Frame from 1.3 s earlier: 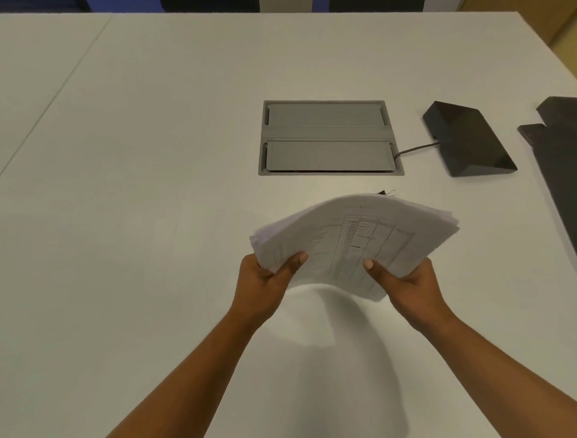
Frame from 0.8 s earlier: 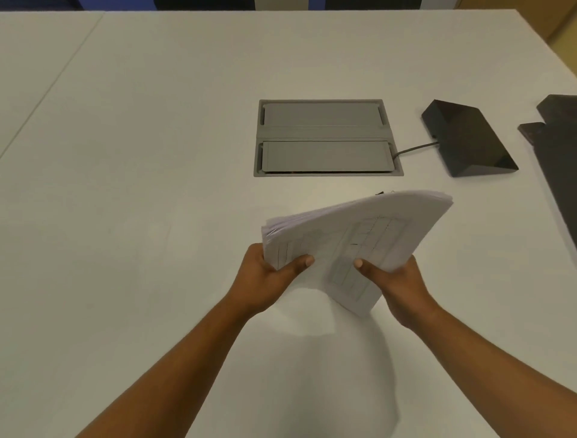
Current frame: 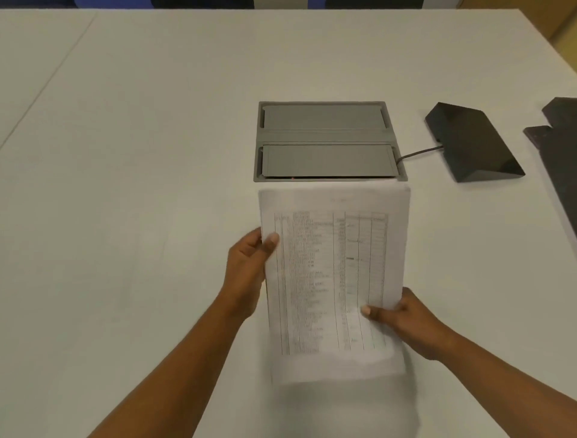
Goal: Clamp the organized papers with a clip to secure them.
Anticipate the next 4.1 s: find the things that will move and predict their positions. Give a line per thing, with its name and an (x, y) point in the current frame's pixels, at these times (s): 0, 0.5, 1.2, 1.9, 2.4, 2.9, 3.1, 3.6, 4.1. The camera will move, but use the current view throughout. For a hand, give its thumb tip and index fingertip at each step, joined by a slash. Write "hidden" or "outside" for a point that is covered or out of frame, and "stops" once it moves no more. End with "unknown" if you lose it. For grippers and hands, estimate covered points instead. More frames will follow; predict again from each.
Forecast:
stack of printed papers: (334, 282) (321, 297) (322, 299) (319, 299) (318, 299) (320, 295) (325, 287) (318, 266) (315, 267)
black binder clip: (386, 204) (386, 204) (358, 205) (297, 222) (289, 226) (288, 224) (289, 217) (284, 203) (284, 203)
left hand: (279, 237)/(285, 228) (282, 231)/(287, 225) (283, 234)/(290, 228) (281, 234)/(288, 229) (281, 234)/(284, 227) (276, 235)/(279, 231) (278, 227)/(281, 221) (277, 240)/(267, 226) (281, 243)/(266, 223)
right hand: (359, 308)/(353, 288) (390, 242)/(398, 249) (368, 200)/(372, 201) (306, 223)/(303, 208) (299, 221)/(294, 214) (338, 230)/(344, 222) (362, 255)/(359, 255) (352, 239)/(360, 237) (350, 239)/(362, 241)

